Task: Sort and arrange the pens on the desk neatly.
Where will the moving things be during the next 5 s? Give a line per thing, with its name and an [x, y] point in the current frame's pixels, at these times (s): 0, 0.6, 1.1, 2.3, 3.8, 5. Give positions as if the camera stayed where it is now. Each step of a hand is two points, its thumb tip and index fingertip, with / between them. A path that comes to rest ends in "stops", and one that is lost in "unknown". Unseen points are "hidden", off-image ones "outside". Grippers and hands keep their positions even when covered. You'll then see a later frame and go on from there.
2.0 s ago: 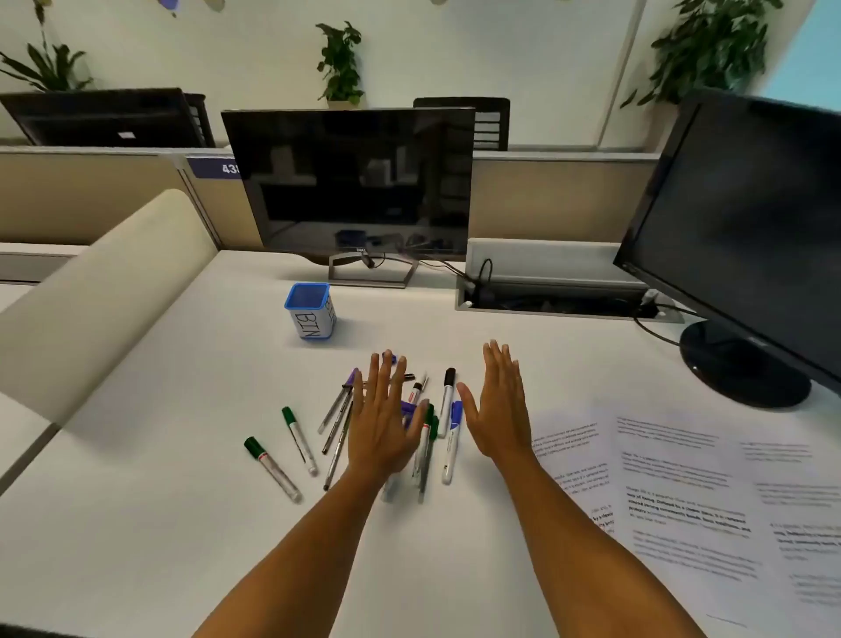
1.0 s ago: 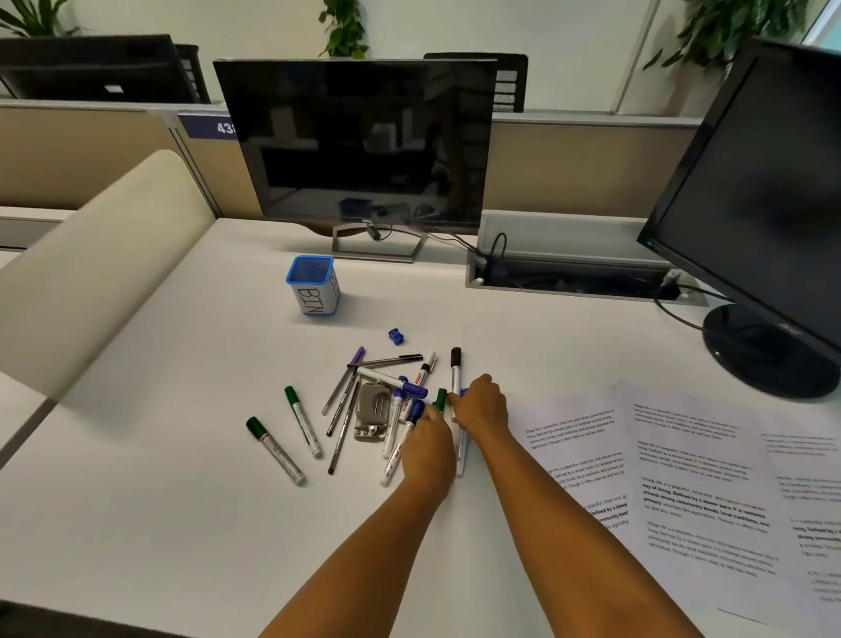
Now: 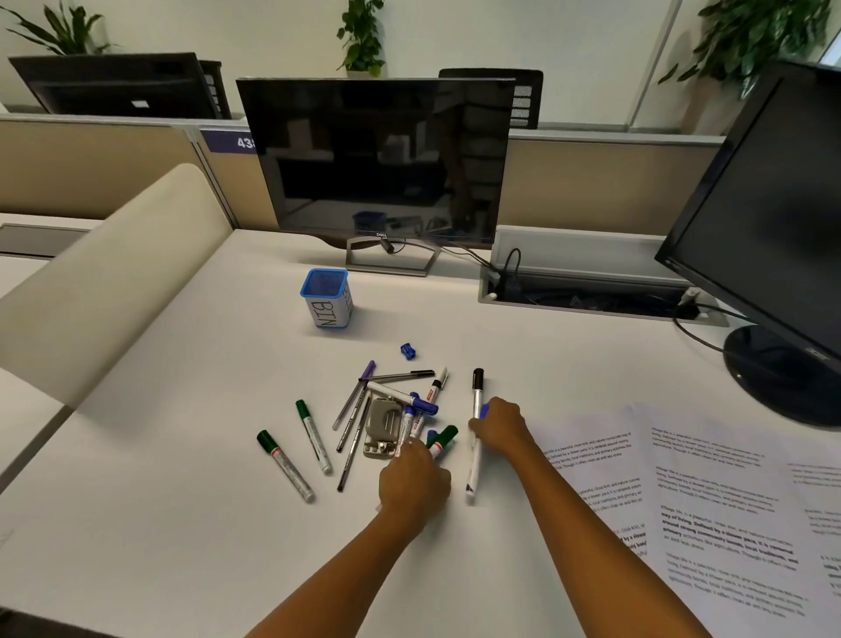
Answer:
bunch of green and blue capped markers: [427, 456] [419, 431] [413, 443] [286, 428] [268, 417] [230, 400]
pair of blue and black capped markers: [476, 434] [448, 471] [422, 449] hidden hidden hidden
left hand: [438, 464]/[420, 448] [445, 416]/[444, 421] [400, 411]/[436, 426] [318, 426]/[291, 432] [310, 422]/[281, 397] [255, 417]/[247, 418]
right hand: [470, 422]/[484, 417] [436, 457]/[442, 452] [397, 407]/[412, 394] [364, 443]/[362, 437] [283, 431]/[282, 420] [361, 389]/[366, 359]

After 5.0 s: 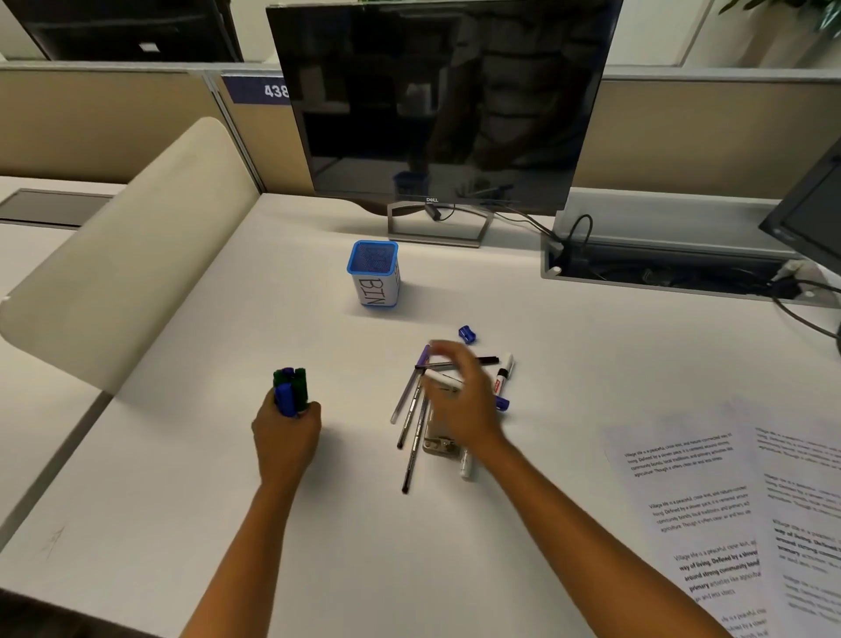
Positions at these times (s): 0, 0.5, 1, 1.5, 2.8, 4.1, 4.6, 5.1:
bunch of green and blue capped markers: [289, 401] [227, 366] [217, 347] [217, 350] [208, 366] stops
bunch of thin pens: [413, 408] [413, 408] [413, 408] [413, 408] [415, 399] [421, 361] [452, 355] [452, 352]
left hand: [308, 411]/[300, 412] [232, 381]/[213, 364] [240, 346]/[201, 348] [242, 353]/[202, 352] [426, 390]/[404, 369] [427, 369]/[428, 354] [477, 358]/[477, 346] [475, 352]/[468, 343]
right hand: [428, 383]/[433, 350] [564, 372]/[564, 356] [555, 368]/[559, 356] [554, 368]/[559, 357] [543, 361]/[552, 355] [544, 361]/[549, 358] [544, 361]/[549, 359] [518, 366]/[532, 367]

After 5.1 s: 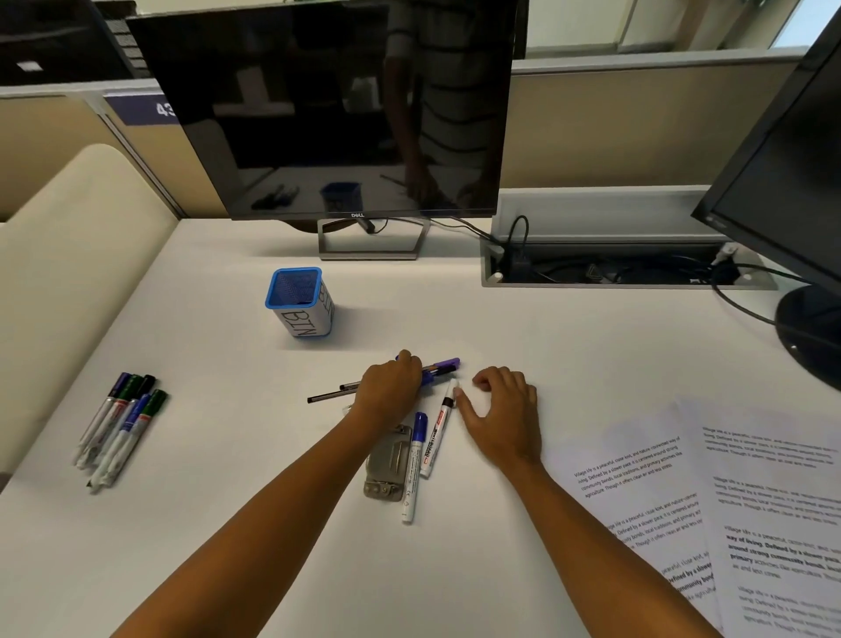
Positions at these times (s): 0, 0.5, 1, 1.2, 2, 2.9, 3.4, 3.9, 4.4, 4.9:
bunch of thin pens: [390, 380] [356, 399] [350, 454] [351, 467] [285, 452] [275, 470] [295, 489] [286, 473] [285, 459] [302, 450]
white marker with black band: [439, 428] [446, 433] [390, 440] [354, 461] [279, 473] [255, 482] [275, 507] [275, 490] [277, 472] [260, 469]
blue-capped white marker: [414, 467] [414, 467] [414, 467] [414, 467] [414, 467] [414, 467] [414, 467] [412, 470] [426, 445] [295, 473]
left hand: [414, 378]/[408, 368] [369, 356]/[367, 379] [359, 395]/[379, 424] [338, 405]/[382, 414] [299, 442]/[291, 452] [262, 431]/[286, 463] [286, 449]/[308, 481] [307, 449]/[306, 471] [304, 439]/[307, 457] [320, 443]/[341, 448]
right hand: [457, 391]/[474, 389] [440, 408]/[461, 409] [378, 410]/[387, 418] [336, 428]/[348, 425] [395, 444]/[392, 444] [317, 543]/[330, 490] [376, 461]/[346, 459] [413, 456]/[428, 439] [418, 452]/[431, 440] [304, 489]/[307, 478]

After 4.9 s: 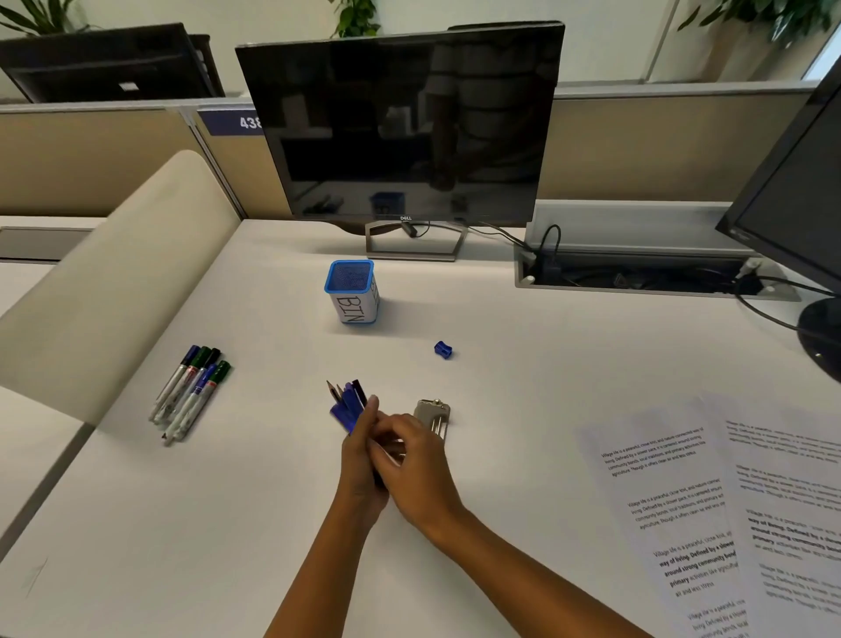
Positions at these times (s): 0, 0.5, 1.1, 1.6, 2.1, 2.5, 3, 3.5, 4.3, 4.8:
bunch of green and blue capped markers: [191, 392] [191, 392] [191, 392] [191, 392] [191, 392] [187, 372] [191, 364] [186, 365] [190, 366] [189, 382]
bunch of thin pens: [355, 414] [315, 414] [331, 431] [273, 406] [219, 390] [220, 387] [221, 383] [214, 388] [214, 392] [216, 411]
white marker with black band: [318, 427] [305, 423] [317, 434] [268, 401] [208, 385] [217, 380] [222, 378] [215, 378] [217, 385] [219, 409]
blue-capped white marker: [355, 426] [322, 424] [333, 442] [281, 404] [222, 393] [228, 392] [232, 388] [225, 388] [224, 403] [226, 419]
left hand: [377, 402]/[392, 411] [348, 395]/[342, 406] [372, 421]/[361, 443] [293, 409]/[263, 406] [243, 393]/[198, 383] [251, 397]/[192, 386] [250, 393]/[180, 375] [243, 389]/[172, 377] [243, 398]/[185, 373] [249, 401]/[190, 372]
right hand: [364, 438]/[365, 430] [476, 419]/[468, 419] [477, 430]/[472, 430] [467, 431]/[468, 424] stops

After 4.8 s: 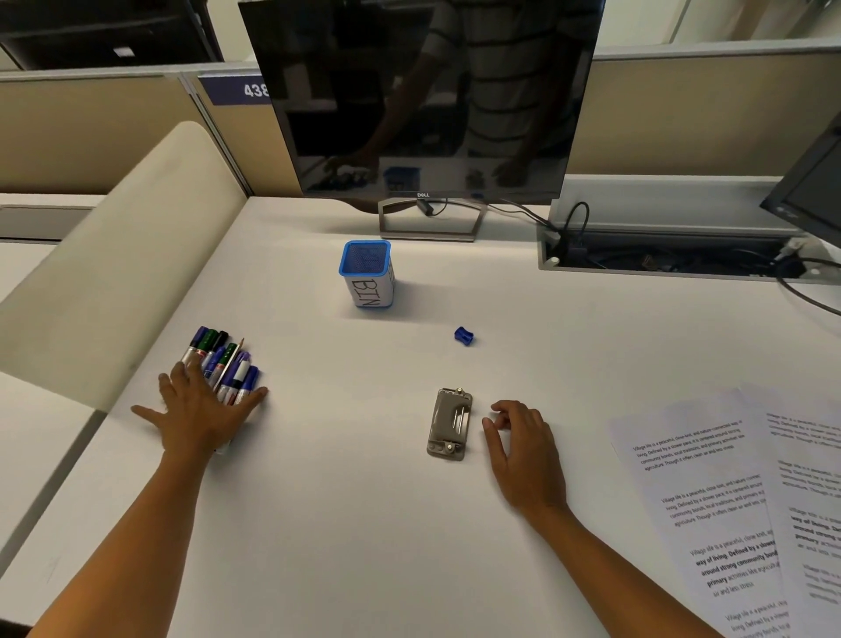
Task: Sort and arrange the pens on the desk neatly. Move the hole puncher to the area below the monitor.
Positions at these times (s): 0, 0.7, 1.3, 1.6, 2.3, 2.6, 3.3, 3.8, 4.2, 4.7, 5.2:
small blue pencil sharpener: [464, 335] [464, 335] [464, 335] [464, 335] [286, 332] [194, 378] [207, 380] [207, 380] [207, 380] hidden hidden
grey metal hole puncher: [449, 424] [453, 423] [459, 426] [456, 429] [455, 426] [454, 426] [454, 425] [471, 419] [545, 382] [650, 318] [648, 289]
left hand: [263, 389]/[201, 359] [455, 416]/[436, 415] [458, 395]/[439, 385] [476, 349]/[455, 321] [289, 338]/[271, 339] [210, 380]/[180, 388] [417, 400]/[402, 393] [474, 423]/[464, 423] [542, 369]/[537, 370] [577, 350]/[553, 319] [581, 352]/[560, 316]
right hand: [489, 423]/[493, 414] [450, 466]/[471, 408] [451, 467]/[475, 405] [449, 463]/[476, 401] [452, 463]/[475, 405] [451, 464]/[474, 407] [450, 463]/[476, 396] [457, 459]/[485, 393] [512, 406]/[556, 358] [614, 321]/[674, 309] [615, 290]/[670, 280]

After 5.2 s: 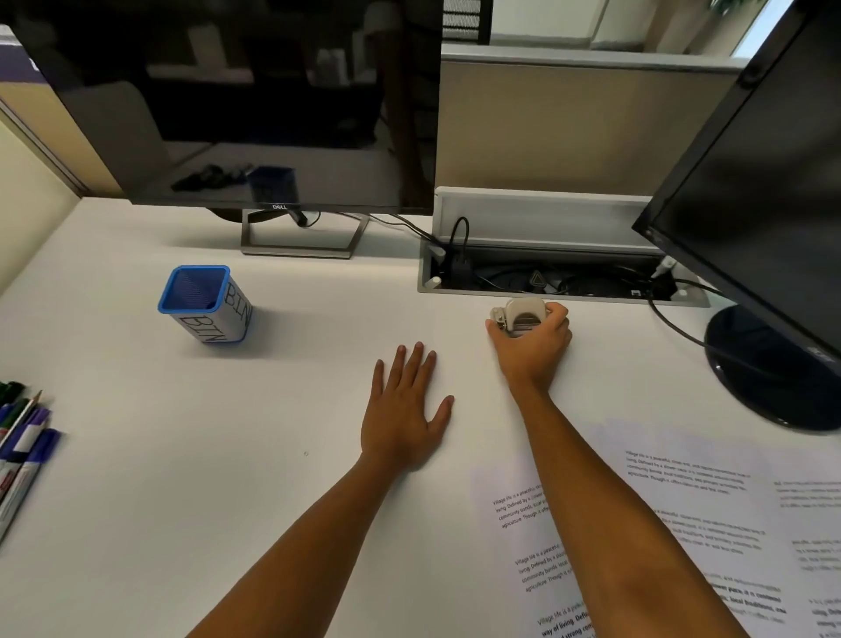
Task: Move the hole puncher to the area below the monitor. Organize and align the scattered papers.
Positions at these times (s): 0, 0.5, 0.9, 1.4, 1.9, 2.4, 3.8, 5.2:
printed paper sheet: [541, 553] [541, 553] [541, 553] [541, 553] [541, 553] [499, 554] [528, 588] [524, 574]
printed paper sheet: [710, 539] [710, 539] [710, 539] [695, 570] [657, 588] [600, 553] [551, 567] [527, 570]
printed paper sheet: [808, 546] [808, 546] [808, 546] [808, 546] [808, 546] [808, 546] [725, 559] [522, 532]
left hand: [446, 394]/[430, 350] [448, 393]/[431, 349] [448, 409]/[438, 368] [502, 535]/[458, 439] [487, 524]/[447, 448] [502, 553]/[472, 463] [506, 561]/[482, 470] [508, 493]/[442, 464]
right hand: [489, 318]/[545, 306] [489, 315]/[553, 306] [558, 370]/[592, 361] [628, 528]/[677, 516] [520, 556]/[575, 516] [622, 560]/[709, 556] [717, 569]/[733, 520] [524, 570]/[617, 524]

